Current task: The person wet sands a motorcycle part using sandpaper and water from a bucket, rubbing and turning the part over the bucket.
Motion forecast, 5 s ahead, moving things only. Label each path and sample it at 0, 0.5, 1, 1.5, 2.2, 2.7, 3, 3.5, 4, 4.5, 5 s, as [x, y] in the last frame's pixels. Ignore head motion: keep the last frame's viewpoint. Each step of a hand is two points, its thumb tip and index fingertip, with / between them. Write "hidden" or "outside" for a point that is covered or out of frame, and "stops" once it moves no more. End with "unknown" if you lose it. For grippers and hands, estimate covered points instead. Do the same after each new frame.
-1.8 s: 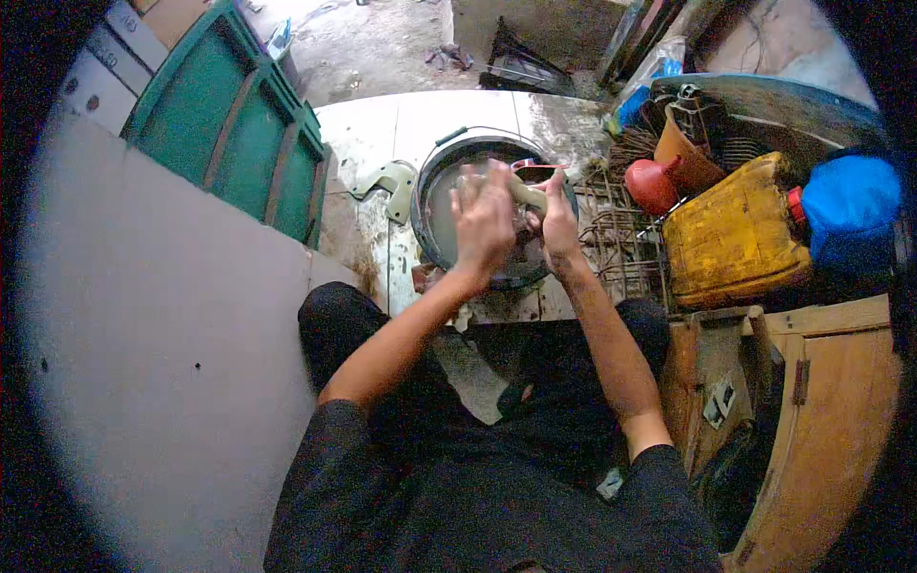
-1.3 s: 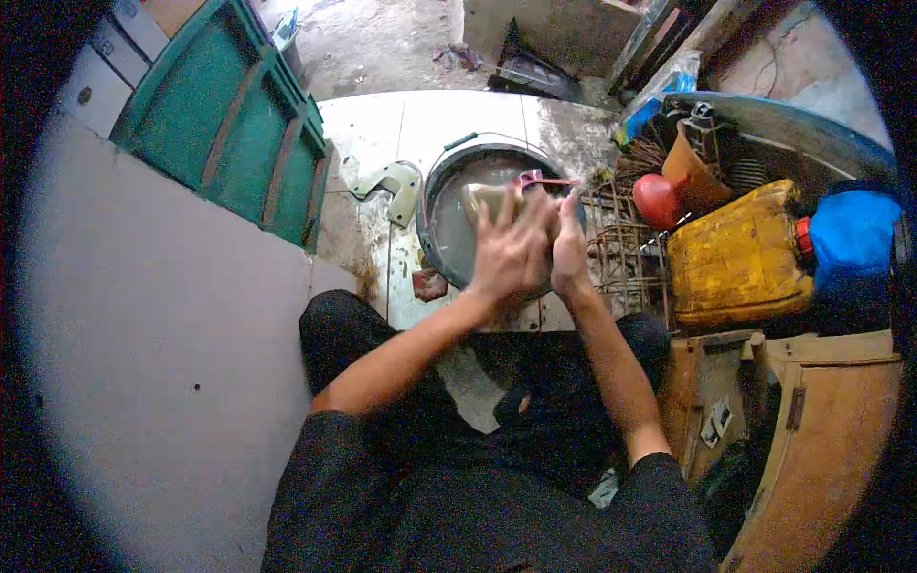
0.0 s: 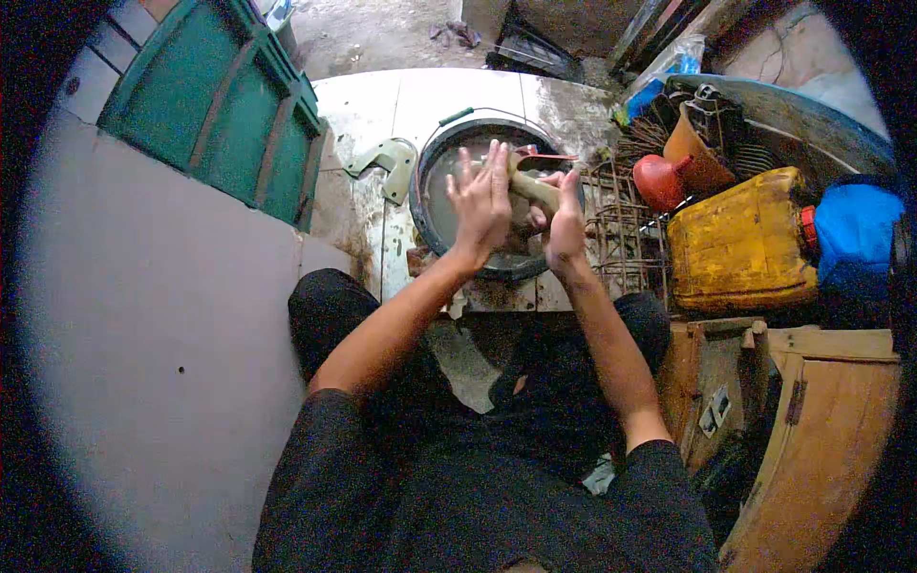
curved olive-beige motorcycle part: [521, 185] [523, 186] [528, 178] [510, 170] [496, 170] [499, 168] [512, 169] [510, 173] [527, 184] [517, 177] [508, 180]
left hand: [519, 189]/[520, 154] [489, 163]/[497, 148] [513, 171]/[520, 149] [531, 185]/[541, 153] [519, 187]/[525, 154] [523, 190]/[532, 156] [520, 192]/[532, 158] [532, 201]/[545, 172] [524, 192]/[531, 161] [525, 189]/[529, 156] [514, 191]/[518, 160]
right hand: [577, 175]/[540, 188] [524, 184]/[528, 185] [555, 174]/[543, 177] [523, 206]/[523, 191] [520, 209]/[516, 189] [523, 206]/[519, 182] [519, 211]/[516, 183] [513, 213]/[511, 185] [520, 210]/[513, 181] [518, 209]/[513, 175] [522, 214]/[517, 182]

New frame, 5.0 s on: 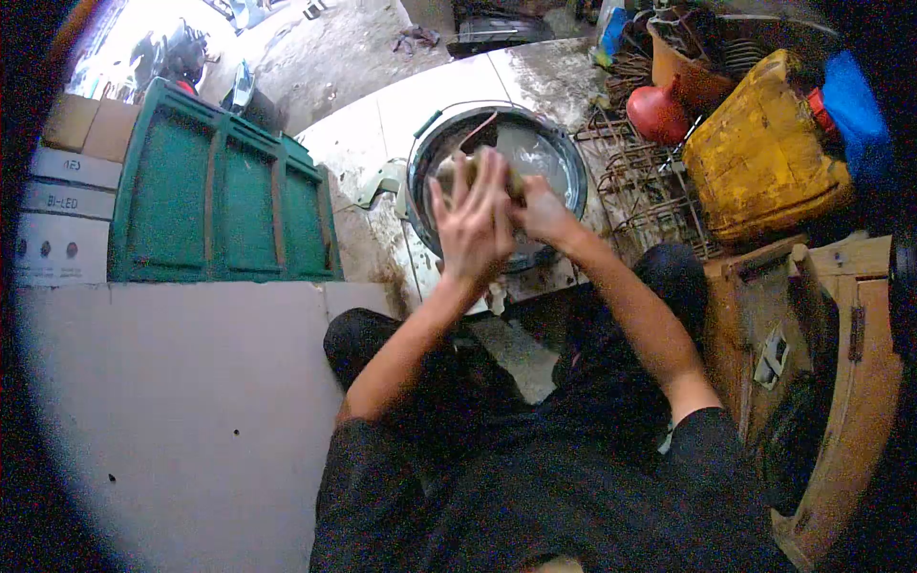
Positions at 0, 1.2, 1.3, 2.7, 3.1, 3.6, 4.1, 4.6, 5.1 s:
left hand: [484, 186]/[478, 152] [490, 191]/[485, 154] [490, 191]/[486, 154] [490, 182]/[485, 146] [493, 193]/[490, 158] [483, 185]/[476, 149] [480, 183]/[476, 147] [496, 193]/[493, 154] [499, 193]/[499, 156]

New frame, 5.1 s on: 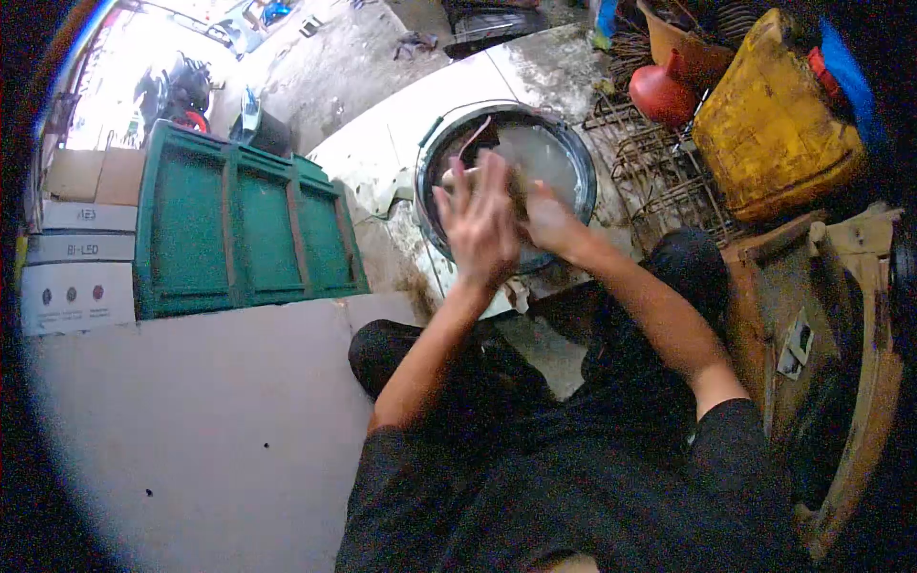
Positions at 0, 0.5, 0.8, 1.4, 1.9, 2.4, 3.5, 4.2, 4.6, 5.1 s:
curved olive-beige motorcycle part: [484, 178] [498, 172] [488, 172] [488, 178] [490, 170] [494, 164] [489, 173] [492, 174] [496, 165] [498, 164]
left hand: [498, 198]/[495, 160] [488, 192]/[482, 155] [478, 187]/[467, 153] [489, 194]/[482, 158] [475, 181]/[466, 148] [489, 188]/[485, 153] [449, 170]/[458, 154] [468, 174]/[463, 151] [489, 179]/[476, 150] [493, 179]/[484, 150]
right hand: [503, 203]/[482, 167] [506, 210]/[483, 171] [502, 208]/[482, 172] [508, 205]/[487, 173] [503, 207]/[481, 175] [510, 205]/[488, 174] [510, 176]/[504, 173] [512, 159]/[512, 179] [542, 134]/[526, 170] [541, 132]/[522, 166]

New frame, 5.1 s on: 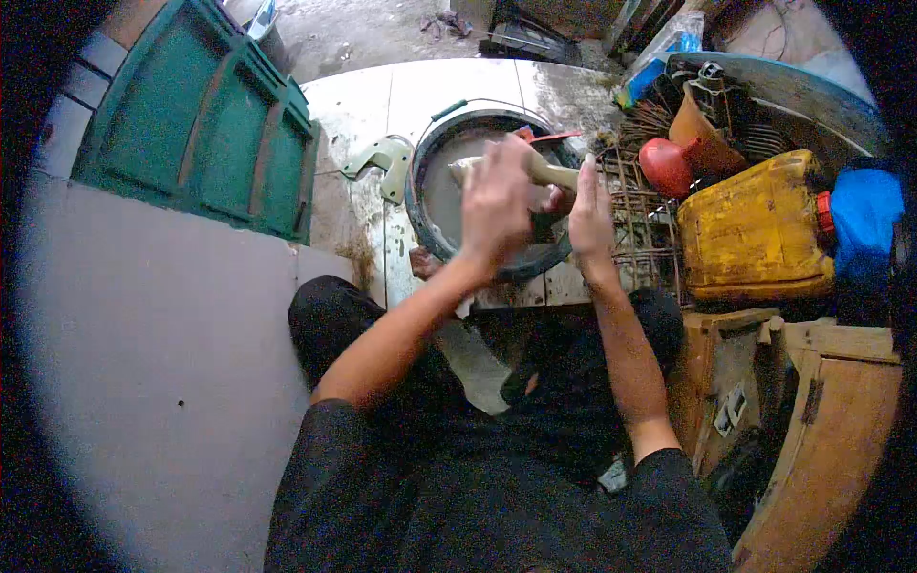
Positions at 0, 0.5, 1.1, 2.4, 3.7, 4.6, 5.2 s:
curved olive-beige motorcycle part: [534, 169] [520, 174] [506, 167] [517, 165] [505, 173] [505, 168] [511, 171]
small folded piece of sandpaper: hidden hidden [495, 149] hidden hidden [519, 147] [549, 172]
left hand: [520, 181]/[522, 150] [482, 150]/[491, 144] [491, 157]/[495, 141] [522, 181]/[526, 146] [531, 193]/[529, 156] [525, 184]/[521, 140] [534, 175]/[533, 136]
right hand: [592, 159]/[551, 180] [537, 179]/[521, 179] [509, 193]/[506, 164] [505, 192]/[510, 159] [501, 201]/[510, 162] [498, 206]/[501, 169] [501, 199]/[504, 168]

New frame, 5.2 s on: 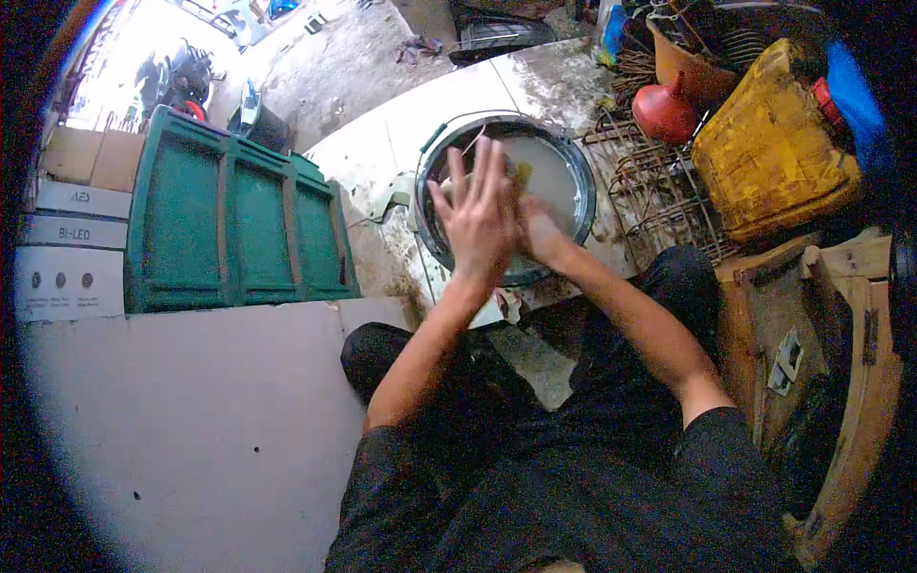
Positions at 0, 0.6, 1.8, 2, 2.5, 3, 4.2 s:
small folded piece of sandpaper: [519, 173] [482, 159] [487, 168] [475, 171] [449, 179] [472, 166] [505, 180]
left hand: [505, 182]/[492, 145] [472, 171]/[465, 158] [487, 191]/[484, 178] [479, 192]/[476, 176] [457, 179]/[468, 179] [485, 195]/[472, 166] [494, 215]/[492, 164]

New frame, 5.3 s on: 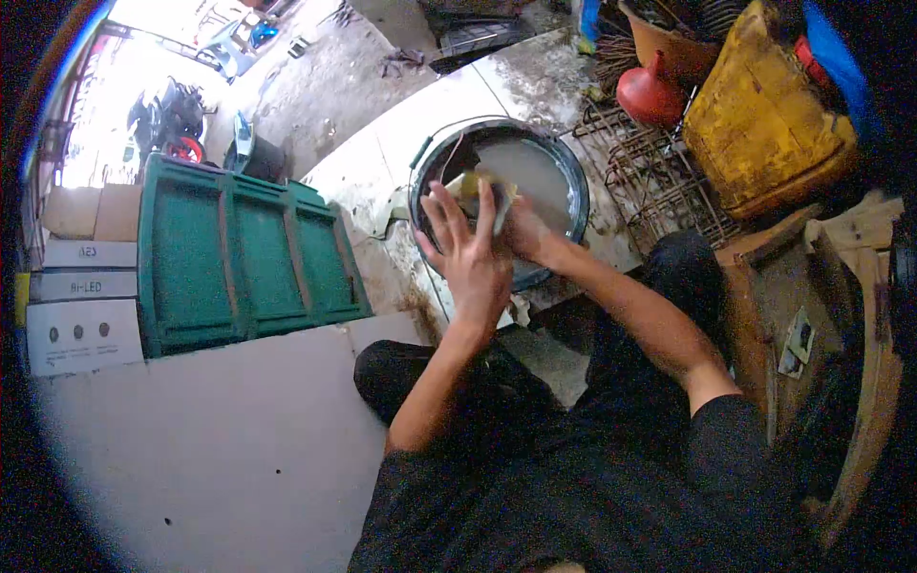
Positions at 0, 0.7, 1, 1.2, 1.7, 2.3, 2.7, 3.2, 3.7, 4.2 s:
curved olive-beige motorcycle part: [470, 189] [467, 192] [467, 190] [465, 191] [464, 198] [442, 209] [459, 197] stops
small folded piece of sandpaper: [500, 202] [496, 196] [435, 194] [442, 195] [439, 194] [461, 201] [429, 226] [483, 206] [487, 192] [510, 230]
left hand: [492, 233]/[480, 179] [491, 216]/[476, 173] [445, 202]/[435, 178] [447, 207]/[439, 185] [455, 208]/[434, 186] [459, 222]/[438, 194] [461, 218]/[447, 199] [482, 214]/[467, 193] [475, 207]/[474, 195] [492, 225]/[470, 205]
right hand: [477, 224]/[459, 193] [479, 219]/[466, 180] [473, 208]/[472, 186] [470, 204]/[474, 194] [480, 188]/[472, 194] [476, 182]/[477, 193] [495, 172]/[497, 185] [496, 162]/[504, 196] [490, 166]/[501, 200] [491, 163]/[502, 204]

